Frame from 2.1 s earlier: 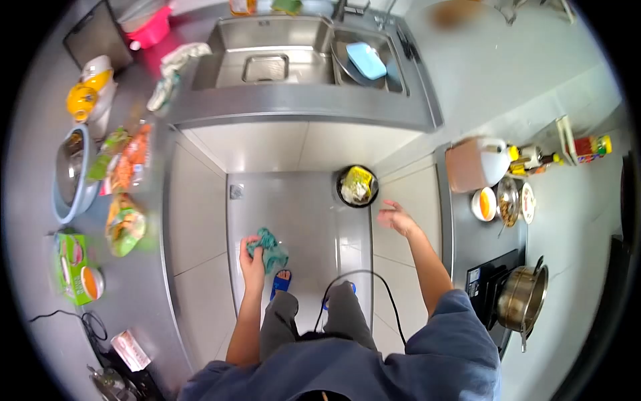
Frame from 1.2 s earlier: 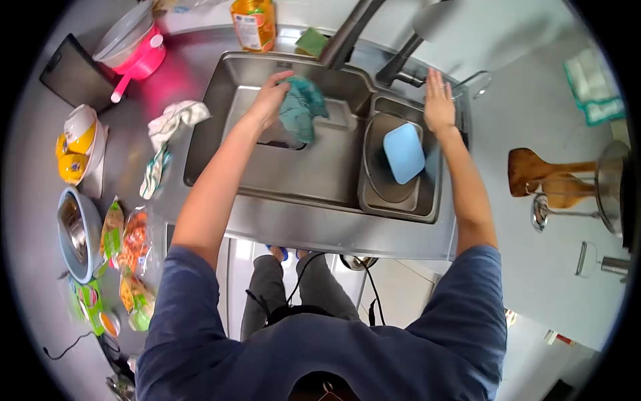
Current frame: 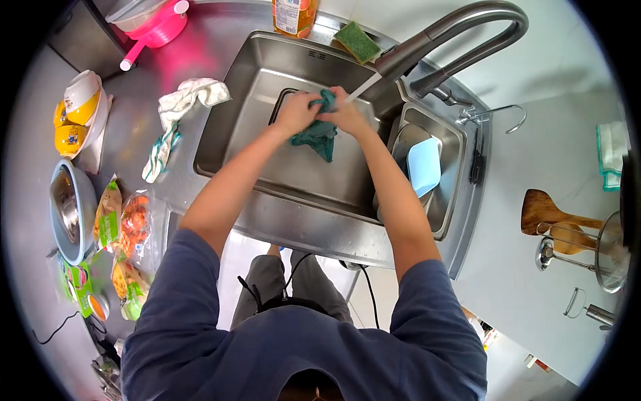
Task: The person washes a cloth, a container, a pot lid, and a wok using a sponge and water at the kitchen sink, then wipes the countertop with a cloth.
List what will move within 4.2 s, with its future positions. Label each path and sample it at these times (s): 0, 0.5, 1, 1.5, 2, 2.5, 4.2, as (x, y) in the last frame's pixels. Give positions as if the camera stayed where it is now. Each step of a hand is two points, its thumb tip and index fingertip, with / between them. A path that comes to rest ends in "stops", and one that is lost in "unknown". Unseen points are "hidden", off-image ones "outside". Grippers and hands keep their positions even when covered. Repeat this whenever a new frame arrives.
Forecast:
teal cloth: (319, 130) (332, 131) (331, 132) (311, 127) (318, 129) (344, 109) (331, 124)
left hand: (316, 109)/(318, 100) (329, 95)/(344, 109) (325, 101)/(342, 107) (314, 109)/(321, 109) (321, 108)/(325, 99) (333, 103)/(341, 110) (322, 111)/(331, 109)
right hand: (323, 108)/(326, 93) (345, 119)/(340, 108) (331, 160)/(333, 155) (321, 115)/(316, 112) (325, 107)/(323, 96) (350, 94)/(345, 97) (340, 87)/(329, 80)

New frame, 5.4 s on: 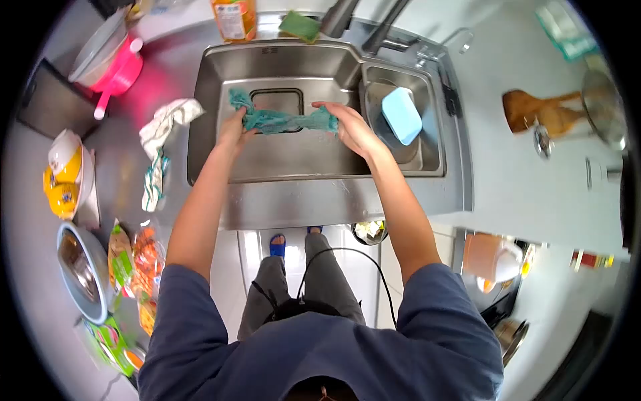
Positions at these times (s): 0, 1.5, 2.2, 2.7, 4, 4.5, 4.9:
teal cloth: (280, 118) (375, 314) (356, 267) (362, 265) stops
cream dishcloth with teal trim: (155, 182) (155, 182) (155, 182) (155, 182) (275, 176) (420, 187) (468, 162)
left hand: (253, 110)/(262, 114) (380, 292)/(381, 291) (341, 251)/(347, 252) (344, 269)/(350, 266) (277, 200)/(266, 174) (422, 201)/(428, 183) (462, 160)/(465, 151)
right hand: (327, 105)/(313, 110) (379, 331)/(380, 328) (348, 291)/(347, 287) (363, 300)/(362, 300) (293, 146)/(281, 133) (482, 192)/(482, 180) (476, 207)/(473, 199)

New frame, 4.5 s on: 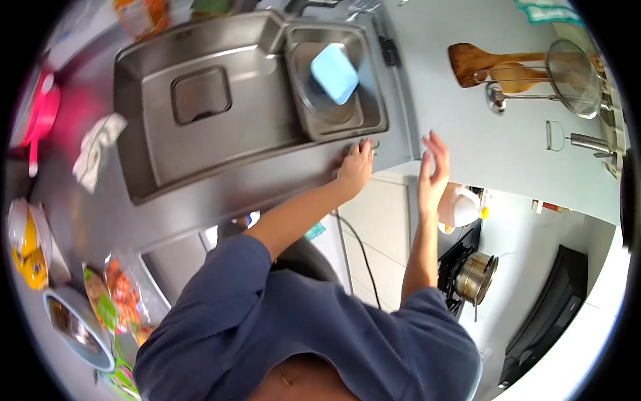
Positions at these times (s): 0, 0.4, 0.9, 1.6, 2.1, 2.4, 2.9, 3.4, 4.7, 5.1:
cream dishcloth with teal trim: (359, 147) (409, 112) (383, 26) (369, 18) (386, 52) (363, 23) (318, 15) outside outside (284, 4)
black-handled knife: (388, 48) (388, 48) (385, 34) (411, 96) (419, 92) (415, 87) (379, 41) (381, 35) stops
left hand: (363, 162)/(366, 143) (401, 111)/(404, 102) (378, 34)/(378, 22) (383, 35)/(377, 22) (393, 77)/(396, 75) (352, 36)/(362, 28) (314, 28)/(311, 22) outside outside (273, 30)/(277, 16)
right hand: (426, 152)/(424, 139) (422, 162)/(418, 154) (387, 53)/(389, 43) (417, 116)/(418, 100) (426, 117)/(427, 100) (422, 111)/(424, 93) (385, 56)/(391, 41) (377, 64)/(376, 54) (356, 49)/(349, 41) outside

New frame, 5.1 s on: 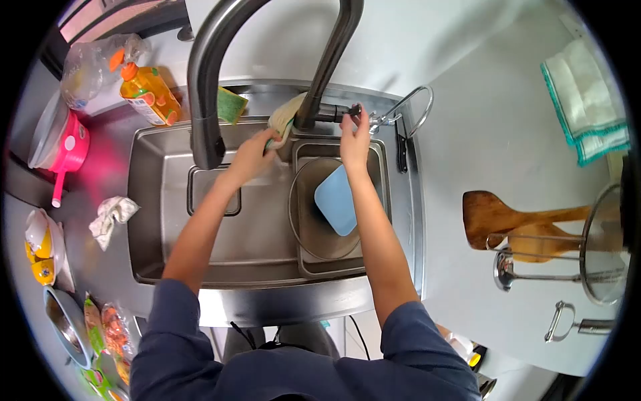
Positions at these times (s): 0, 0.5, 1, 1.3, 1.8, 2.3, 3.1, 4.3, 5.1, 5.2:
cream dishcloth with teal trim: (284, 120) (215, 233) (232, 187) (213, 202) (212, 197) (230, 202) (220, 209) (228, 212) (209, 199) (207, 192)
left hand: (272, 152)/(277, 134) (225, 199)/(218, 193) (226, 183)/(229, 168) (194, 181)/(194, 171) (200, 190)/(201, 183) (226, 184)/(229, 180) (194, 173)/(203, 168) (219, 178)/(226, 177) (192, 176)/(192, 172) (198, 179)/(221, 185)
right hand: (345, 117)/(355, 106) (357, 104)/(358, 107) (255, 160)/(253, 147) (202, 175)/(207, 176) (211, 186)/(208, 181) (231, 178)/(232, 170) (202, 180)/(204, 172) (217, 220)/(226, 210) (215, 185)/(208, 174) (213, 190)/(206, 181)

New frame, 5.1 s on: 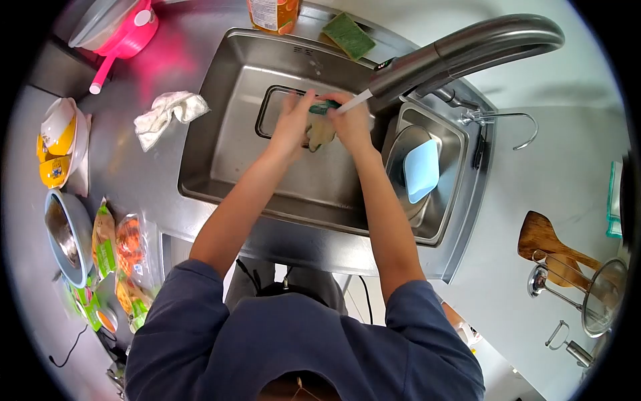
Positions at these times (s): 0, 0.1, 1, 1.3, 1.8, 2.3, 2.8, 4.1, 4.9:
cream dishcloth with teal trim: (320, 125) (324, 117) (323, 150) (319, 148) (317, 115) (317, 123) (325, 133) (308, 130) (302, 123)
left hand: (316, 94)/(313, 90) (322, 100)/(341, 116) (321, 110)/(326, 108) (308, 110)/(312, 108) (306, 103)/(324, 114) (340, 112)/(358, 116) (339, 111)/(333, 119) (307, 106)/(322, 116) (297, 105)/(304, 108)
right hand: (329, 113)/(325, 99) (330, 117)/(325, 105) (331, 184)/(330, 174) (334, 176)/(335, 169) (323, 90)/(323, 91) (327, 133)/(333, 127) (337, 169)/(343, 170) (309, 166)/(314, 160) (320, 110)/(318, 108)

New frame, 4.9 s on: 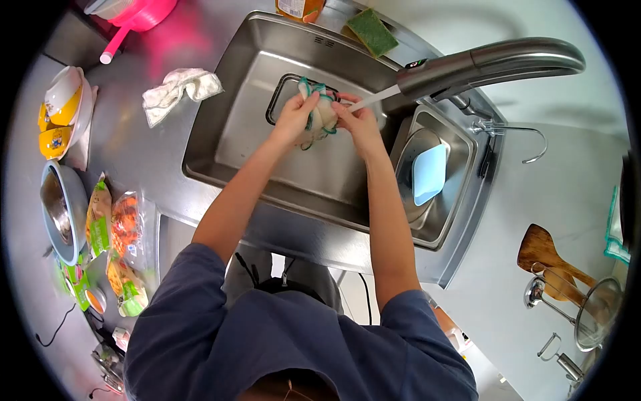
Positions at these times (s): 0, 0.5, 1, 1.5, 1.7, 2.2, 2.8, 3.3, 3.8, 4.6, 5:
cream dishcloth with teal trim: (319, 113) (350, 117) (346, 113) (353, 117) (333, 135) (355, 118) (351, 101) (330, 111) (318, 136) (355, 136) (395, 179)
left hand: (317, 94)/(323, 98) (332, 102)/(332, 104) (340, 89)/(348, 110) (346, 105)/(360, 109) (342, 107)/(356, 113) (365, 113)/(357, 129) (358, 119)/(354, 127) (332, 137)/(331, 137) (307, 164)/(305, 165) (271, 95)/(270, 81) (368, 147)/(358, 152)
right hand: (339, 102)/(336, 100) (371, 92)/(365, 94) (357, 112)/(357, 102) (439, 106)/(457, 110) (480, 110)/(491, 115) (375, 121)/(356, 124) (353, 72)/(334, 72) (331, 83)/(329, 96) (317, 124)/(315, 132) (395, 149)/(390, 147) (459, 184)/(466, 167)

